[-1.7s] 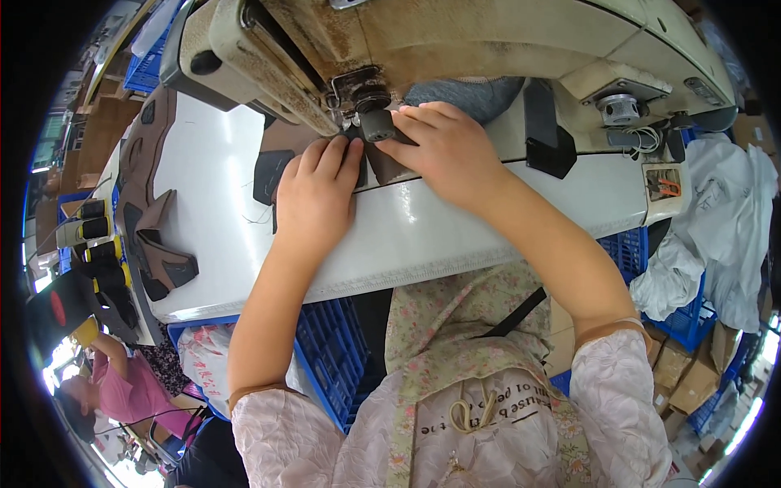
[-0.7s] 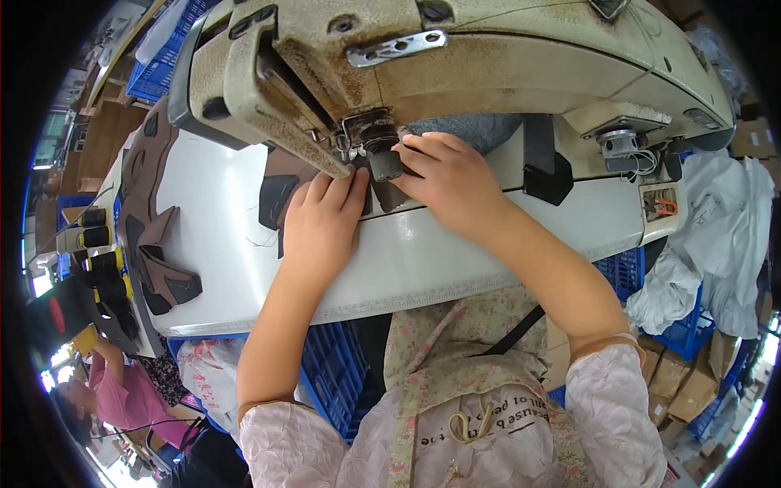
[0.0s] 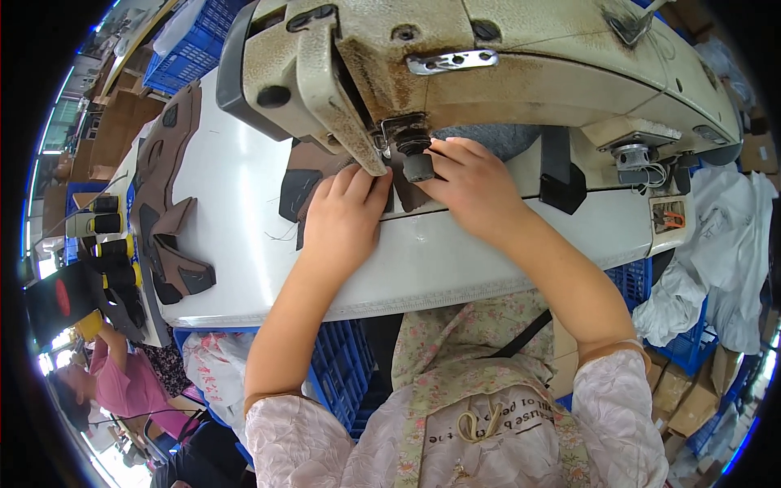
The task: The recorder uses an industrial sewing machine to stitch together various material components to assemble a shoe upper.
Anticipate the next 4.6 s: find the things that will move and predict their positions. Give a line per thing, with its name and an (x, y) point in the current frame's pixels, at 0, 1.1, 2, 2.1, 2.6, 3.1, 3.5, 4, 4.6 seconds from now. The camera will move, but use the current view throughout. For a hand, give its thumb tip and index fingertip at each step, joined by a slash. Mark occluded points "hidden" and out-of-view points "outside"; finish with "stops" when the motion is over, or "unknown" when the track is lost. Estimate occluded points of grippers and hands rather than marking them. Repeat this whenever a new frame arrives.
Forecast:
brown shoe upper with grey and black panels: (393, 177) (386, 160) (384, 160) (382, 159) (381, 153) (378, 149) (374, 144) (376, 139) (376, 136)
left hand: (371, 206)/(384, 170) (361, 202)/(378, 172) (352, 199)/(372, 172) (354, 197)/(373, 171) (345, 195)/(366, 169) (351, 191)/(371, 168) (358, 175)/(370, 164) (354, 168)/(366, 158) (352, 166)/(369, 152)
right hand: (436, 189)/(415, 173) (441, 185)/(411, 178) (436, 184)/(412, 181) (440, 183)/(404, 180) (430, 177)/(416, 171) (426, 171)/(410, 162) (412, 160)/(411, 153) (419, 153)/(404, 147) (422, 148)/(406, 143)

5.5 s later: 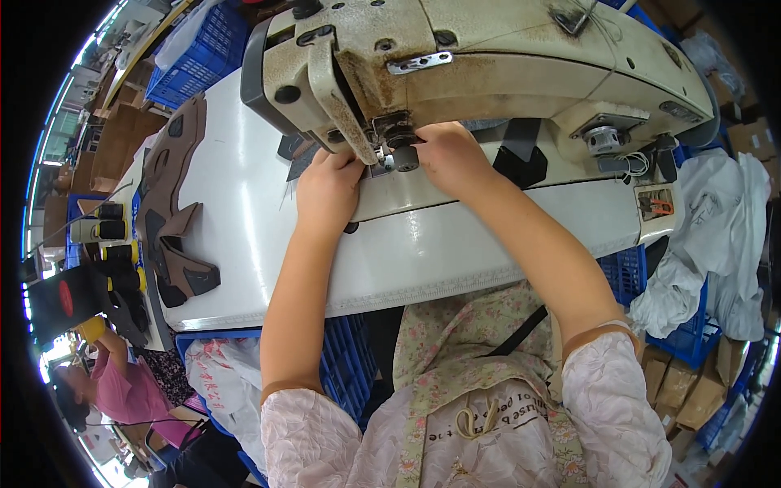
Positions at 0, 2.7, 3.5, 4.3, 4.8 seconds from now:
brown shoe upper with grey and black panels: (369, 144) (376, 130) (414, 121) (372, 129) (297, 140)
orange thread snips: (660, 206) (660, 206) (660, 206) (667, 210) (394, 266)
left hand: (349, 173)/(367, 157) (327, 172)/(339, 149) (328, 167)/(347, 141) (319, 160)/(334, 121) (357, 170)/(349, 164)

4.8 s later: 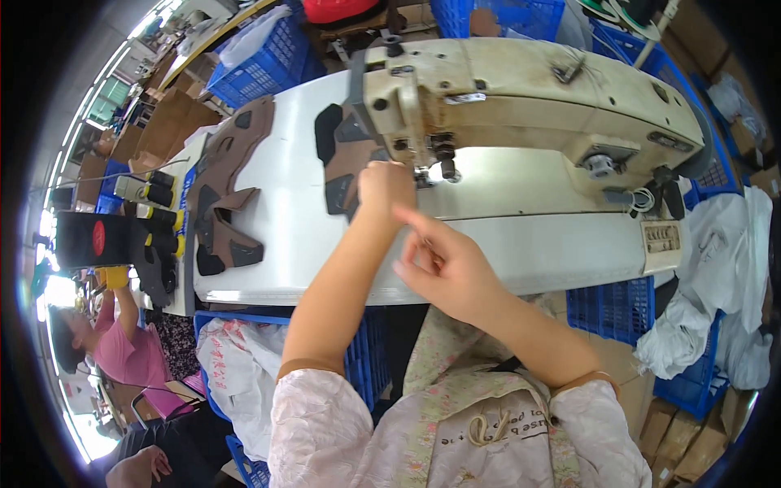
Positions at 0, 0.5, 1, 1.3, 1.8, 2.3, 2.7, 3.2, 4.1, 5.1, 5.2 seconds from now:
brown shoe upper with grey and black panels: (356, 152) (392, 122) (356, 116) (335, 127) (336, 126) (333, 134) (332, 144) (341, 139) (342, 140) (323, 140) (323, 140)
orange thread snips: (430, 254) (439, 178) (461, 252) (403, 233) (381, 197) (408, 231) (452, 282) (340, 193) (324, 182) (323, 213) (323, 213)
left hand: (404, 187)/(397, 182) (428, 180)/(418, 157) (378, 176)/(370, 149) (355, 185)/(330, 155) (359, 185)/(301, 149) (356, 191)/(333, 162) (329, 211)/(319, 199) (311, 184)/(310, 185) (309, 183)/(309, 183) (303, 238)/(318, 238) (303, 235)/(318, 236)
right hand: (409, 264)/(414, 209) (401, 174)/(439, 121) (439, 258)/(441, 219) (393, 206)/(390, 208) (378, 169)/(367, 179) (406, 209)/(391, 212) (444, 267)/(428, 257) (349, 206)/(345, 181) (336, 189)/(327, 175) (325, 221)/(327, 201) (325, 221)/(327, 201)

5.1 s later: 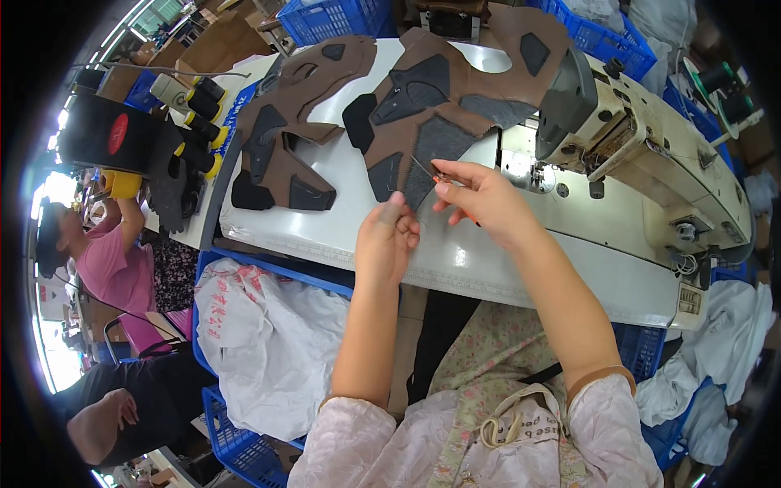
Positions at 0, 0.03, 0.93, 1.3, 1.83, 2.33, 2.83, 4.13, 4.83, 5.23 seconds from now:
brown shoe upper with grey and black panels: (451, 101) (451, 101) (454, 110) (456, 110) (455, 111) (461, 56) (392, 245) (397, 324) (389, 330) (321, 388)
orange thread snips: (437, 178) (437, 178) (422, 216) (419, 214) (472, 176) (468, 93) (470, 300) (440, 408) (436, 297) (510, 271)
left hand: (393, 198)/(407, 201) (393, 194)/(407, 199) (399, 219)/(406, 224) (403, 222)/(408, 225) (412, 336)/(417, 326) (410, 324)/(414, 312) (229, 281)/(270, 262) (369, 233)/(372, 246) (393, 261)/(403, 270) (262, 348)/(289, 346)
right hand: (437, 187)/(433, 165) (437, 187)/(433, 166) (441, 227)/(424, 207) (438, 226)/(421, 209) (456, 194)/(461, 163) (449, 106)/(460, 65) (461, 305)/(430, 257) (429, 426)/(406, 389) (435, 310)/(415, 295) (526, 236)/(496, 227)

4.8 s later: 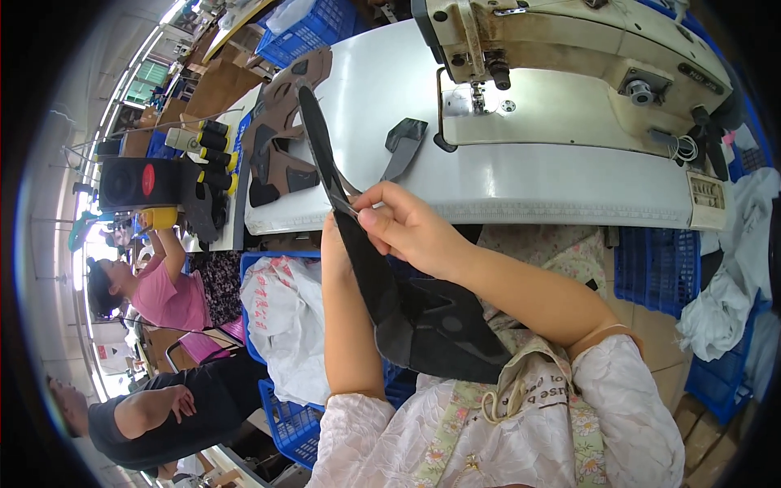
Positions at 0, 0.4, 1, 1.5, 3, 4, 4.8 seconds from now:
brown shoe upper with grey and black panels: (366, 262) (316, 322) (280, 450) (327, 436) hidden hidden hidden
orange thread snips: (369, 210) (439, 192) (471, 160) (471, 166) (470, 148) (707, 194) (707, 194)
brown shoe upper with black panels: (275, 124) (275, 124) (275, 124) (275, 124) (199, 116) (366, 144) (374, 139)
left hand: (355, 203)/(371, 211) (265, 290)/(287, 288) (281, 450)/(283, 459) (330, 424)/(337, 427) (161, 116)/(161, 122) (364, 175)/(363, 151) (399, 169)/(395, 149)
right hand: (362, 216)/(353, 213) (444, 144)/(425, 148) (470, 123)/(455, 124) (473, 137)/(460, 136) (461, 167)/(460, 145) (711, 175)/(712, 162) (704, 168)/(708, 167)

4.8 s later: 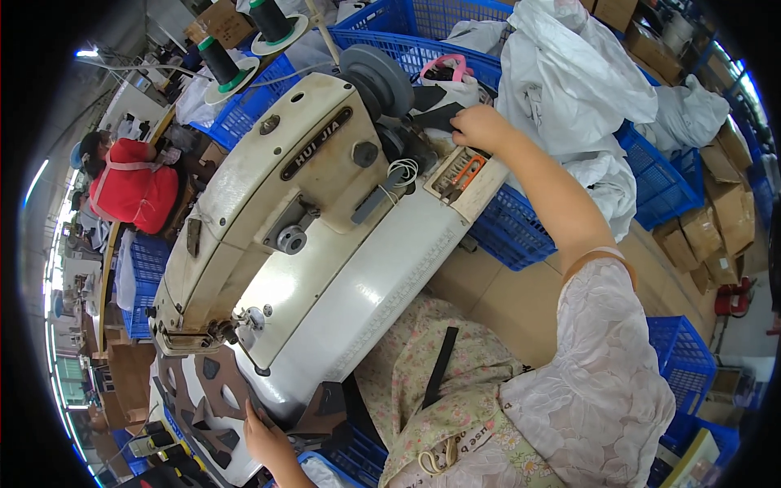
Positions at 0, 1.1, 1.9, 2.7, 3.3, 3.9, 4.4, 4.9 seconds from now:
brown shoe upper with black panels: (232, 403) (302, 384) (297, 383) (301, 396) (303, 376) (298, 377) (296, 374) (291, 370)
dark grey fabric patch: (437, 117) (360, 281) (346, 277) (291, 347) (287, 323) (287, 332) (284, 326) (282, 322)
left hand: (258, 411)/(245, 400) (275, 362)/(264, 334) (260, 375)/(243, 353) (286, 396)/(280, 366) (289, 364)/(276, 340) (290, 367)/(276, 339) (285, 358)/(272, 332) (279, 351)/(267, 326)
right hand: (456, 136)/(461, 127) (382, 300)/(382, 285) (366, 294)/(368, 280) (329, 354)/(306, 345) (305, 337)/(303, 330) (318, 343)/(301, 333) (315, 346)/(295, 327) (304, 340)/(290, 319)

